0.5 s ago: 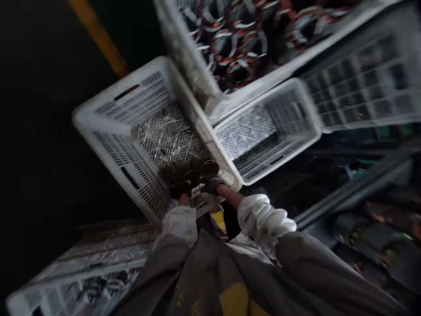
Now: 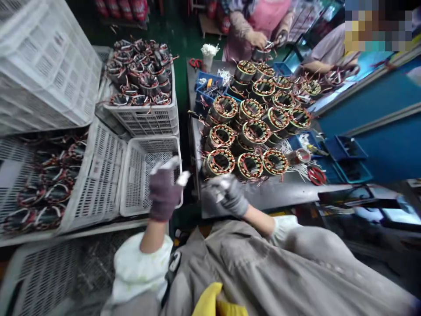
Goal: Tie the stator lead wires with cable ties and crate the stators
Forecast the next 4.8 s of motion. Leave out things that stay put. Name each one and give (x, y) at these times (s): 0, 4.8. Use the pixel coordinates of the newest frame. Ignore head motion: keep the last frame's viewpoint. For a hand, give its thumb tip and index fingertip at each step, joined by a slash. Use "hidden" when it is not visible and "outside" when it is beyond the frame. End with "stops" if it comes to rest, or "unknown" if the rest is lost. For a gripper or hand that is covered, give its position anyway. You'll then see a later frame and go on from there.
white slotted plastic crate: (72, 279) (153, 260)
left hand: (180, 175)/(175, 163) (194, 305)/(191, 314)

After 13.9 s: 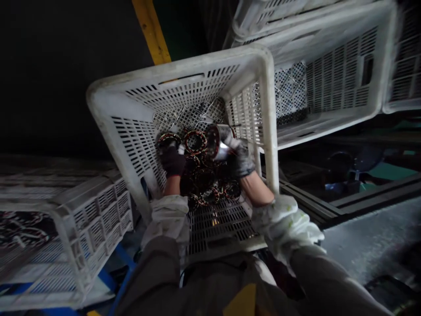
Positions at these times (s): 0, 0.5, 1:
wound copper stator: (220, 142) (209, 111) (247, 108)
left hand: (181, 146)/(176, 143) (188, 167)/(182, 160) unknown
right hand: (234, 137)/(219, 139) (210, 121)/(214, 117) (214, 219)/(208, 215)

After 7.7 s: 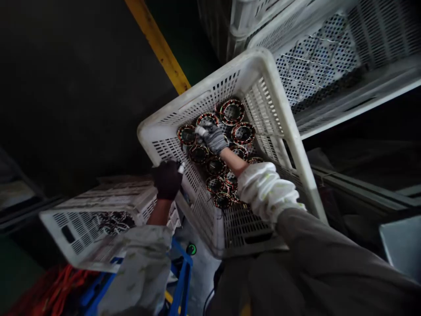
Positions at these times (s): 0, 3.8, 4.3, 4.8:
green and black marker pen: (203, 133) hidden hidden (224, 148)

